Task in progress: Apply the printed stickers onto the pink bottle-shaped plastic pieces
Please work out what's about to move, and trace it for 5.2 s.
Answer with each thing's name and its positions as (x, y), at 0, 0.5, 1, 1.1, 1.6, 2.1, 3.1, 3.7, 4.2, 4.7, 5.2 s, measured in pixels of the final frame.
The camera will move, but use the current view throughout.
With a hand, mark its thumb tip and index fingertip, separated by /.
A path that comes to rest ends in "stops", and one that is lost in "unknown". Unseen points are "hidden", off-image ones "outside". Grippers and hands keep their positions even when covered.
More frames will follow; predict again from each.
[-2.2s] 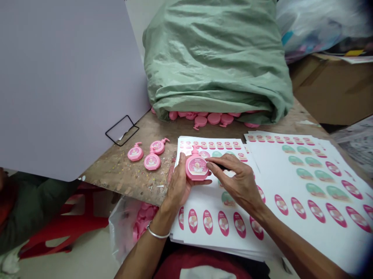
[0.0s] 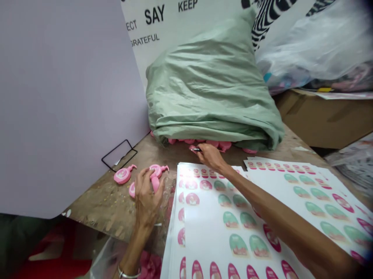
pink plastic bottle piece: (196, 146) (180, 195) (189, 184) (190, 184) (189, 184) (188, 182) (193, 191) (196, 196) (196, 195) (196, 195) (197, 207)
black tweezers: (196, 150) (208, 190) (206, 198) (205, 201) (208, 198) (214, 194) (217, 189) (216, 195) (214, 193) (214, 192) (213, 171)
round pink sticker: (192, 199) (192, 199) (192, 199) (192, 199) (192, 199) (193, 199) (198, 191) (197, 196) (196, 195) (196, 194) (197, 207)
left hand: (163, 178)/(158, 170) (186, 185)/(187, 184) (193, 176)/(192, 176) (193, 176)/(192, 176) (194, 175)/(192, 176) (192, 174)/(190, 175) (183, 176)/(195, 176) (182, 179)/(198, 178) (181, 178)/(199, 178) (201, 193)/(202, 180) (205, 211)/(201, 195)
right hand: (196, 152)/(196, 155) (205, 187)/(206, 189) (204, 196)/(206, 200) (203, 197)/(205, 203) (203, 196)/(206, 200) (205, 195)/(209, 196) (207, 189)/(205, 183) (208, 194)/(206, 187) (206, 193)/(204, 187) (208, 193)/(205, 186) (201, 184)/(208, 163)

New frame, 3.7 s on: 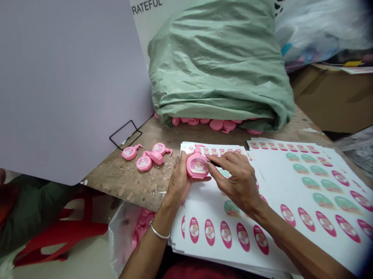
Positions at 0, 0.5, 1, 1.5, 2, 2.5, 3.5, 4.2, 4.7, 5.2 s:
pink plastic bottle piece: (198, 166) (198, 165) (198, 164) (197, 176) (156, 155) (155, 159) stops
black tweezers: (216, 164) (215, 163) (215, 162) (215, 146) (217, 148) (220, 151) (217, 158) (223, 157) (218, 157) (217, 156)
round pink sticker: (198, 166) (198, 165) (198, 163) (198, 174) hidden hidden hidden hidden hidden hidden
round pink sticker: hidden hidden hidden hidden (208, 160) (208, 160) (209, 161) (203, 158) (200, 160) (200, 160)
left hand: (185, 151)/(201, 151) (185, 151)/(201, 151) (203, 161)/(204, 153) (205, 176)/(202, 166) (166, 151)/(161, 145) (203, 160)/(199, 155) (201, 154)/(198, 153) (189, 148)/(200, 148) stops
right hand: (209, 163)/(208, 157) (207, 162)/(206, 158) (209, 162)/(207, 157) (203, 157)/(211, 140) (220, 125)/(223, 126) (216, 143)/(216, 151) (213, 158)/(216, 159) (211, 154)/(207, 154) (209, 156)/(205, 155) (208, 155)/(205, 154)

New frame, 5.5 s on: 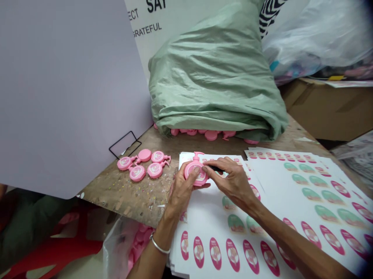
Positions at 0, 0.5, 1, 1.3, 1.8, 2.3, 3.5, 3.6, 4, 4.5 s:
pink plastic bottle piece: (196, 173) (181, 178) (165, 163) (170, 165) stops
pink plastic bottle piece: (211, 135) (211, 135) (209, 134) (198, 174) (185, 164) (174, 162) (186, 158) (186, 158) (186, 158) (171, 157)
black tweezers: (214, 168) (215, 150) (212, 159) (209, 166) (197, 159) (208, 165) (204, 168) (204, 169) (202, 171) (215, 164)
printed sticker sheet: (227, 211) (227, 211) (227, 211) (227, 211) (227, 211) (227, 211) (227, 211) (227, 211) (227, 211) (237, 213)
round pink sticker: (196, 172) (181, 177) hidden hidden hidden hidden hidden hidden hidden hidden
round pink sticker: (192, 172) (192, 172) (192, 172) (192, 172) (192, 172) (192, 172) (192, 172) (192, 172) (192, 173) (198, 165)
left hand: (199, 166)/(201, 162) (178, 168)/(181, 168) (170, 161)/(169, 157) (200, 163)/(203, 164) (188, 163)/(184, 153) (185, 162)/(181, 160) (192, 152)/(193, 154) (191, 151)/(193, 153) (188, 150)/(190, 151) (176, 151)/(173, 149)
right hand: (205, 167)/(203, 165) (203, 158)/(210, 147) (207, 128)/(208, 126) (203, 172)/(209, 175) (185, 160)/(197, 169) (203, 164)/(205, 165) (201, 169)/(203, 170) (202, 169)/(203, 170) (197, 171)/(202, 172) (205, 161)/(203, 164)

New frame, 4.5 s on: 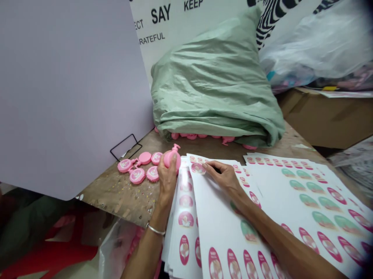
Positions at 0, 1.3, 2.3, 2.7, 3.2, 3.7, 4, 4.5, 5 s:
pink plastic bottle piece: (172, 160) (200, 193) (198, 190) (198, 190) (197, 190) (197, 190) (203, 195) (161, 191) (158, 185)
black tweezers: (214, 168) (223, 192) (221, 191) (220, 191) (220, 190) (218, 190) (213, 174) (214, 179) (246, 161)
printed sticker sheet: (236, 217) (219, 215) (219, 215) (219, 215) (219, 215) (219, 215) (219, 215) (219, 215) (220, 204)
round pink sticker: (198, 168) (200, 192) (198, 190) (198, 189) (197, 189) (197, 190) hidden hidden hidden
left hand: (177, 154)/(174, 152) (188, 184)/(198, 181) (186, 182)/(198, 177) (185, 182)/(198, 178) (197, 187)/(199, 179) (197, 188)/(197, 180) (209, 199)/(206, 189) (163, 184)/(163, 185) (165, 190)/(163, 184)
right hand: (205, 164)/(203, 168) (209, 188)/(206, 184) (208, 187)/(205, 181) (208, 187)/(205, 181) (207, 187)/(205, 181) (210, 186)/(208, 178) (196, 188)/(210, 161) (216, 180)/(215, 180) (236, 162)/(243, 165)

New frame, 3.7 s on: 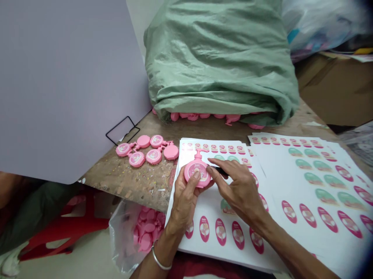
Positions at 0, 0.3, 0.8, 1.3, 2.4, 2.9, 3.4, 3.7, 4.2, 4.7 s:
pink plastic bottle piece: (198, 173) (204, 177) (161, 174) (158, 169) stops
pink plastic bottle piece: (233, 118) (233, 118) (233, 118) (233, 118) (233, 118) (231, 120) (229, 122) (219, 186) (189, 162) (201, 159)
black tweezers: (221, 171) (216, 156) (216, 161) (251, 141) (366, 167) (321, 174) (269, 183) (234, 189) (216, 149) (218, 147)
printed sticker sheet: (221, 196) (221, 196) (221, 196) (222, 185) (322, 207) (313, 193) stops
left hand: (199, 171)/(198, 163) (211, 182)/(208, 171) (162, 167)/(163, 168) (164, 173)/(162, 167) (187, 194)/(188, 178) (188, 189)/(188, 178) (189, 192)/(189, 178) (218, 195)/(224, 172) (193, 153)/(192, 153) (203, 164)/(203, 148)
right hand: (212, 168)/(210, 160) (197, 170)/(212, 143) (217, 161)/(217, 162) (241, 142)/(247, 146) (351, 165)/(354, 170) unknown

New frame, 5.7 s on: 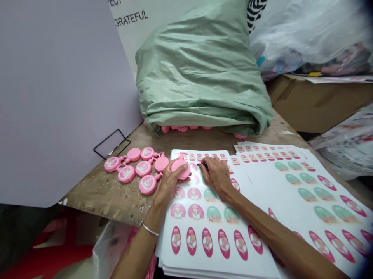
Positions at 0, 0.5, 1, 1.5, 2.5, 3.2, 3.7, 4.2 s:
round pink sticker: (194, 167) (194, 167) (193, 168) (193, 167) (183, 172) (183, 172) (183, 171) (180, 171)
left hand: (188, 164)/(183, 159) (187, 165)/(183, 160) (186, 164)/(182, 160) (183, 163)/(181, 160) (171, 162)/(182, 159) (170, 160)/(183, 159) (169, 161)/(181, 158) (186, 168)/(185, 163)
right hand: (202, 164)/(203, 166) (203, 164)/(204, 168) (198, 164)/(205, 165) (194, 165)/(201, 167) (190, 171)/(188, 167) (190, 170)/(189, 166) stops

